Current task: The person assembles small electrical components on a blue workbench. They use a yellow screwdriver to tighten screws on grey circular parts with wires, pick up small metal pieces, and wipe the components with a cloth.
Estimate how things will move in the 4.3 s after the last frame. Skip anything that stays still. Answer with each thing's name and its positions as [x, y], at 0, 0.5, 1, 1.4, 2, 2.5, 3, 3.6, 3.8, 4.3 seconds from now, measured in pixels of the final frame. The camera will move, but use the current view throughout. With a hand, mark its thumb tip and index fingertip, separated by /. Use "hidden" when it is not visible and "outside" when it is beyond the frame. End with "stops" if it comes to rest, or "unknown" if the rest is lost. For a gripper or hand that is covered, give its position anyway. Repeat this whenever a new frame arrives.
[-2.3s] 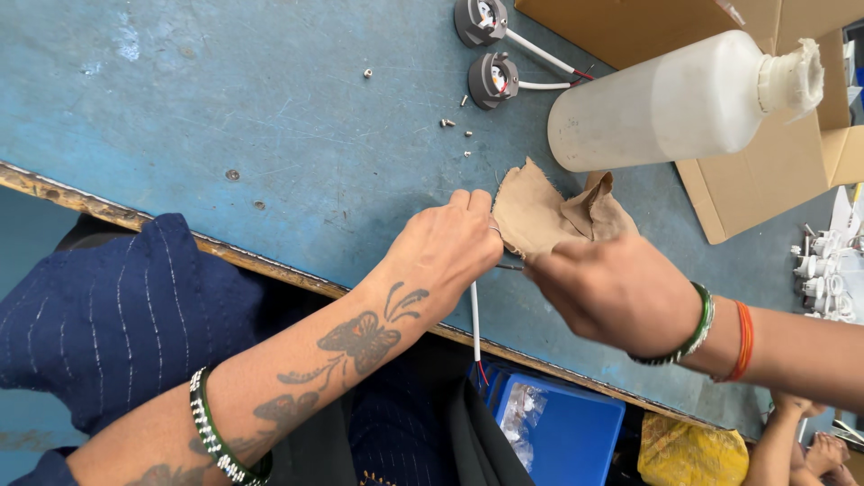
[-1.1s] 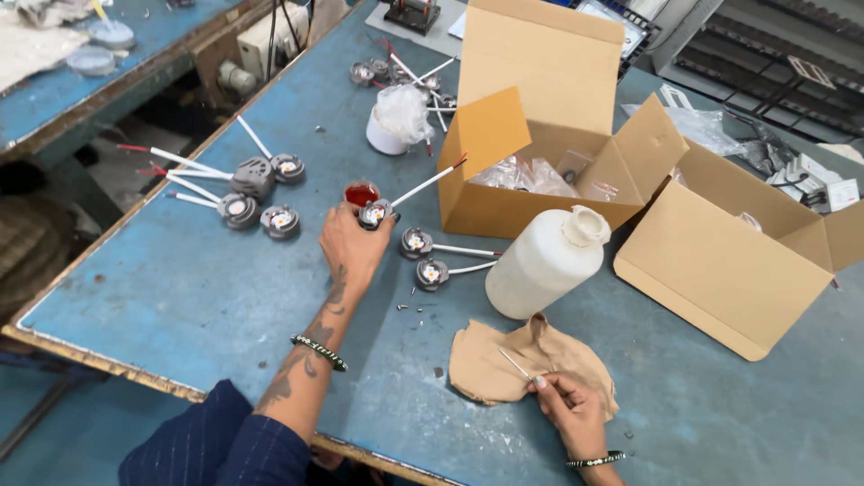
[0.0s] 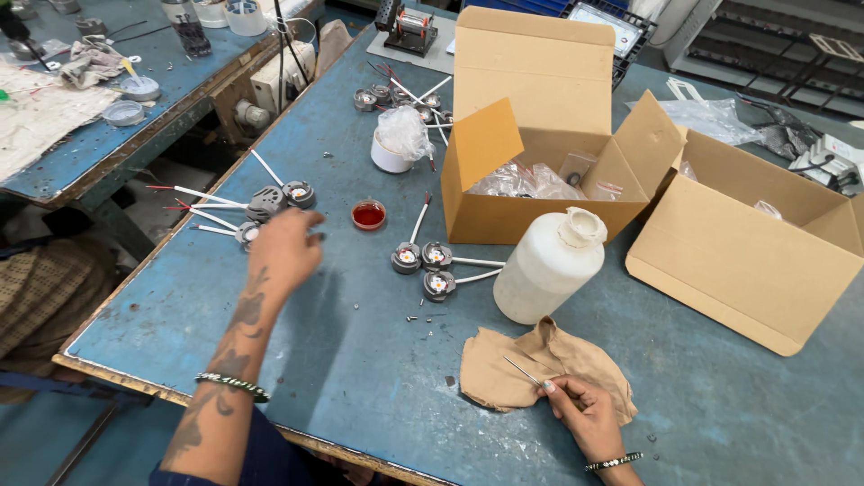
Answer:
grey round component with white cable: [289, 248] [289, 248] [289, 248] [285, 258] [304, 287] [304, 287] [304, 287] [332, 281] [342, 268] [421, 339]
grey round component with white cable: [250, 235] [234, 236] [231, 240] [227, 249] [252, 269] [246, 268] [226, 288] stops
beige cloth: [543, 370] [543, 370] [543, 370] [543, 370] [543, 370] [543, 370] [543, 370] [559, 381] [547, 362] [547, 362]
yellow-handled screwdriver: [543, 386] [546, 388] [549, 389] [545, 389] [548, 390] [551, 383] [563, 375] [555, 394] stops
left hand: [316, 239]/[323, 223] [282, 269]/[284, 237] [289, 265]/[276, 231] [297, 268]/[272, 225] [259, 278]/[270, 245] [252, 285]/[252, 249] [284, 301]/[308, 256] [332, 283]/[355, 272] [348, 279]/[369, 264] [420, 362]/[404, 342]
right hand: [549, 387]/[539, 392] [553, 390]/[545, 393] [553, 392]/[545, 394] [550, 392]/[542, 395] [548, 391]/[541, 395] [551, 386]/[542, 390] [548, 380]/[550, 370] [454, 382]/[454, 370] [421, 369]/[416, 349] [442, 351]/[441, 320]

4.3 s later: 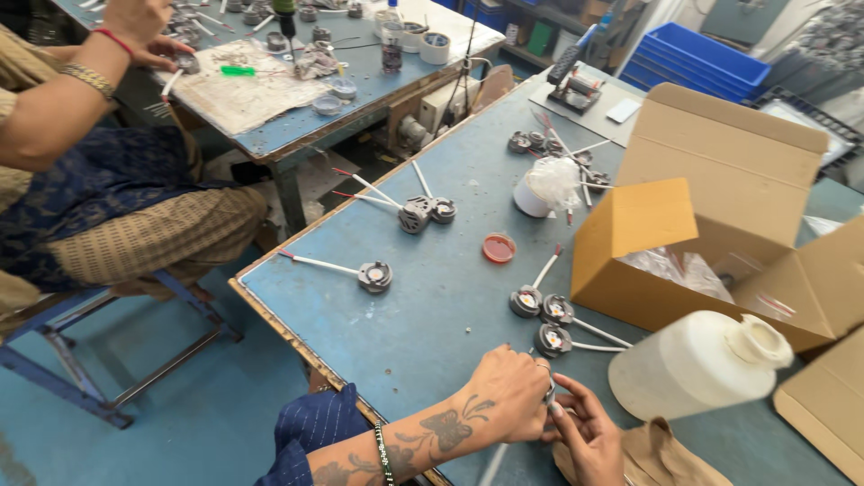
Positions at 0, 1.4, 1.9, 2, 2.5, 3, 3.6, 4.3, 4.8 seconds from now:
grey round component with white cable: [547, 392] [508, 392] [505, 390] [505, 389] [511, 395] [519, 386] [526, 394] [518, 388] [495, 377]
left hand: [541, 415]/[528, 387] [496, 411]/[510, 379] [492, 407]/[503, 378] [492, 407]/[502, 378] [495, 392]/[513, 378] [507, 405]/[513, 374] [515, 410]/[526, 373] [504, 397]/[521, 370] [469, 381]/[505, 363]
right hand: [554, 410]/[558, 377] [528, 425]/[534, 419] [527, 422]/[536, 416] [528, 420]/[535, 413] [535, 421]/[526, 416] [539, 406]/[547, 400] [546, 418]/[546, 412] [538, 416]/[532, 412] [564, 396]/[563, 390]

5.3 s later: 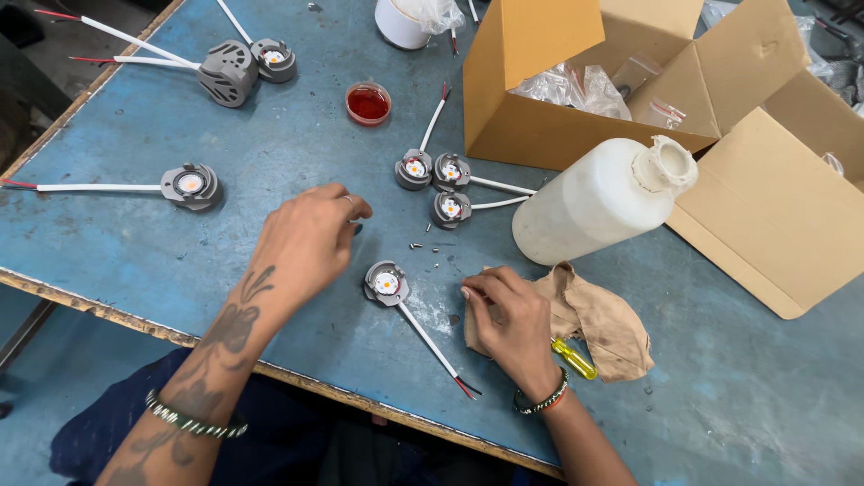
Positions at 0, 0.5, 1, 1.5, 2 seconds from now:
small metal screw: [350, 222] [350, 222] [356, 228] [458, 293] hidden
left hand: [346, 228]/[365, 214] [319, 204]/[336, 202] [346, 220]/[356, 217] [439, 284]/[442, 279] [371, 256]/[380, 251]
right hand: [467, 291]/[467, 283] [473, 292]/[471, 285] [472, 293]/[471, 284] [467, 297]/[464, 285] [410, 335]/[418, 318]

